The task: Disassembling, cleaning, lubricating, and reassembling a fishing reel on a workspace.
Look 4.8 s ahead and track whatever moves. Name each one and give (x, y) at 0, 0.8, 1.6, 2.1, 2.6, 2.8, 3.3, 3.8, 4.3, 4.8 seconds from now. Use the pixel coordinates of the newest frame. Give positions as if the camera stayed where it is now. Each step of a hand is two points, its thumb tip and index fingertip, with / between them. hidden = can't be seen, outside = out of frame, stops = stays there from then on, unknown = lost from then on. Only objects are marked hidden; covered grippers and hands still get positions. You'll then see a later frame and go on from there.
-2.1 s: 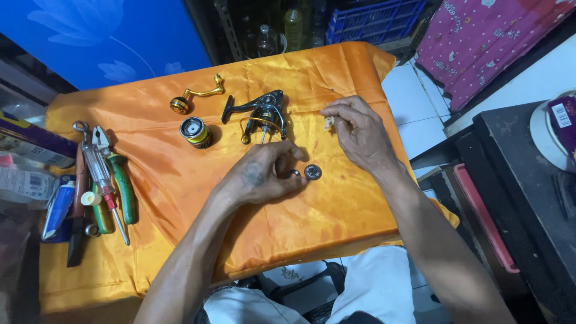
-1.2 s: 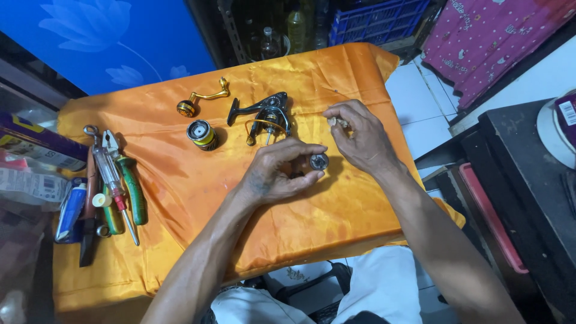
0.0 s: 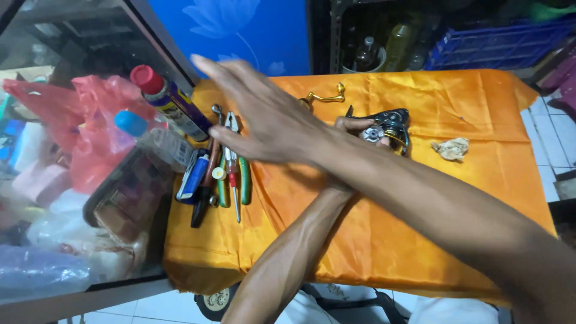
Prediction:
small round metal reel bearing: (373, 135) (387, 130) (396, 128) (402, 127) (403, 139) (410, 149) (428, 177) stops
blue and yellow lubricant spray can: (180, 110) (180, 110) (180, 110) (173, 94) (244, 31) (448, 75) (507, 200) (494, 210) (496, 207) (490, 212)
red spray can cap: (147, 79) (163, 38) (247, 113) (246, 117) stops
left hand: (383, 146)/(385, 121) (389, 143)/(378, 128) (313, 176)/(306, 170) (347, 148)/(335, 144) (403, 149)/(398, 132) (417, 168)/(415, 142) (434, 189)/(430, 164) stops
right hand: (211, 130)/(195, 57) (155, 56)/(155, 25) (253, 121)/(237, 95) (151, 104)/(157, 65) (320, 18)/outside (472, 56)/outside (473, 207)/(480, 150) (460, 216)/(460, 159) (466, 214)/(467, 157) (460, 215)/(453, 166)

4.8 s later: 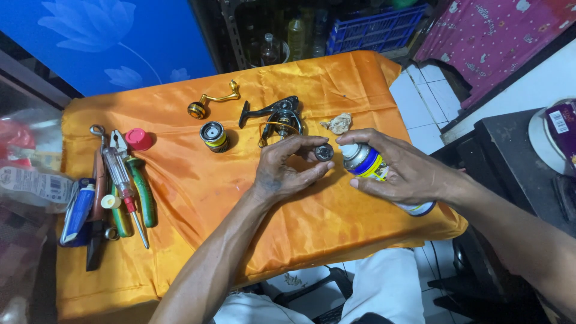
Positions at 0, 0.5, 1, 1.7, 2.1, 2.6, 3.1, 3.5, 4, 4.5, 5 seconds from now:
small round metal reel bearing: (324, 152) (327, 155) (327, 156) (327, 157) (326, 160) (327, 160) (328, 160) (327, 161) (326, 158) (332, 161) (340, 157)
blue and yellow lubricant spray can: (380, 173) (374, 167) (370, 165) (365, 163) (357, 167) (358, 167) (359, 166) (358, 166) (374, 140) (158, 64) (96, 86)
left hand: (331, 163)/(325, 140) (333, 168)/(329, 142) (333, 169)/(331, 144) (333, 170)/(330, 146) (334, 170)/(327, 149) (334, 170)/(328, 150) (335, 171)/(329, 153) (334, 173)/(328, 154) (329, 172)/(329, 148) (336, 172)/(332, 164) (305, 166)/(298, 164)
right hand: (356, 181)/(340, 140) (351, 177)/(331, 140) (354, 175)/(328, 140) (354, 177)/(328, 142) (351, 182)/(319, 149) (358, 179)/(323, 151) (357, 180)/(325, 153) (354, 180)/(324, 153) (358, 153)/(334, 114) (130, 68)/(126, 7) (68, 84)/(57, 42)

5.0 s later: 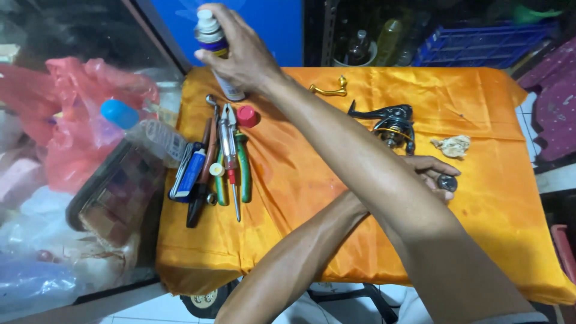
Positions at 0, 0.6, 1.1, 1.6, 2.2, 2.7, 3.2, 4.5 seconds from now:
small round metal reel bearing: (446, 184) (444, 178) (447, 175) hidden hidden (433, 182) (431, 186) (437, 183)
blue and yellow lubricant spray can: (220, 59) (214, 60) (213, 70) stops
red spray can cap: (247, 116) (247, 116) (243, 110) (199, 6) (194, 27) stops
left hand: (400, 183)/(392, 178) (308, 213)/(305, 209) (323, 217)/(320, 214) (393, 178)/(388, 174) (433, 183)/(427, 180) (432, 203)/(436, 170) (428, 206)/(434, 177) (431, 196)/(448, 172)
right hand: (195, 53)/(198, 11) (189, 71)/(205, 8) (245, 124)/(241, 98) (199, 21)/(206, 4) (256, 57)/(250, 6) (458, 200)/(453, 189) (454, 203)/(444, 194) (448, 197)/(446, 191)

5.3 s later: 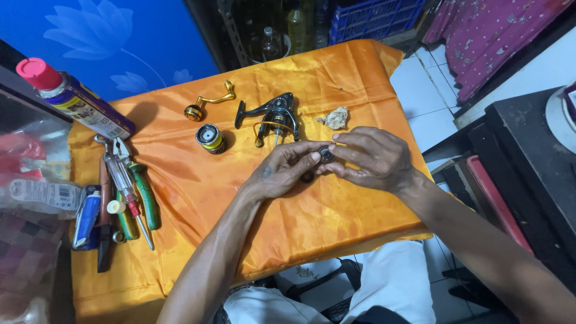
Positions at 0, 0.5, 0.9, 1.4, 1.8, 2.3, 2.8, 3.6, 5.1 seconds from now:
small round metal reel bearing: (326, 155) (326, 156) (325, 155) (324, 149) (317, 144) (308, 136) (292, 128) (293, 133) (296, 138)
crumpled stained tissue: (336, 119) (336, 119) (336, 119) (336, 119) (333, 116) (291, 151) (269, 149) (270, 150) (276, 153)
left hand: (317, 159)/(330, 146) (317, 152)/(330, 151) (328, 165)/(334, 153) (324, 156)/(329, 150) (317, 151)/(323, 140) (305, 145)/(307, 127) (293, 134)/(293, 119) (293, 136)/(299, 127) (299, 140)/(305, 135)
right hand: (331, 162)/(331, 153) (330, 162)/(330, 154) (330, 159)/(331, 154) (334, 164)/(336, 148) (343, 126)/(338, 98) (298, 160)/(314, 136) (311, 105)/(315, 77) (299, 143)/(301, 136) (302, 148)/(305, 142)

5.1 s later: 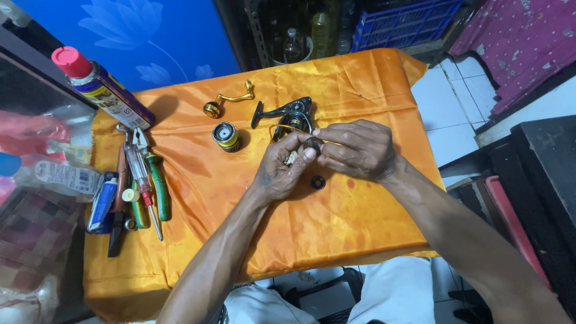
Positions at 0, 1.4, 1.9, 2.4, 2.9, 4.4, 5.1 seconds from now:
left hand: (315, 148)/(322, 143) (309, 147)/(316, 152) (308, 145)/(315, 157) stops

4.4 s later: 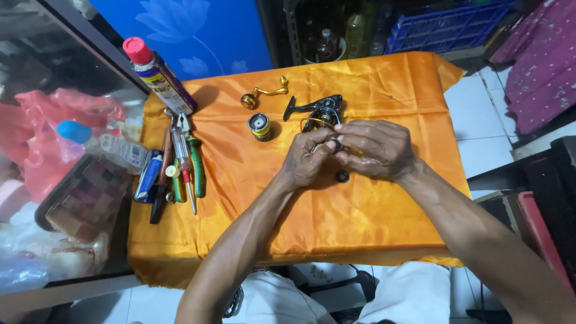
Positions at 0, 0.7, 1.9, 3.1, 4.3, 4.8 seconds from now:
left hand: (334, 142)/(339, 150) (332, 141)/(339, 151) (336, 142)/(339, 149) (339, 144)/(345, 150) (324, 131)/(335, 145) (325, 132)/(335, 140)

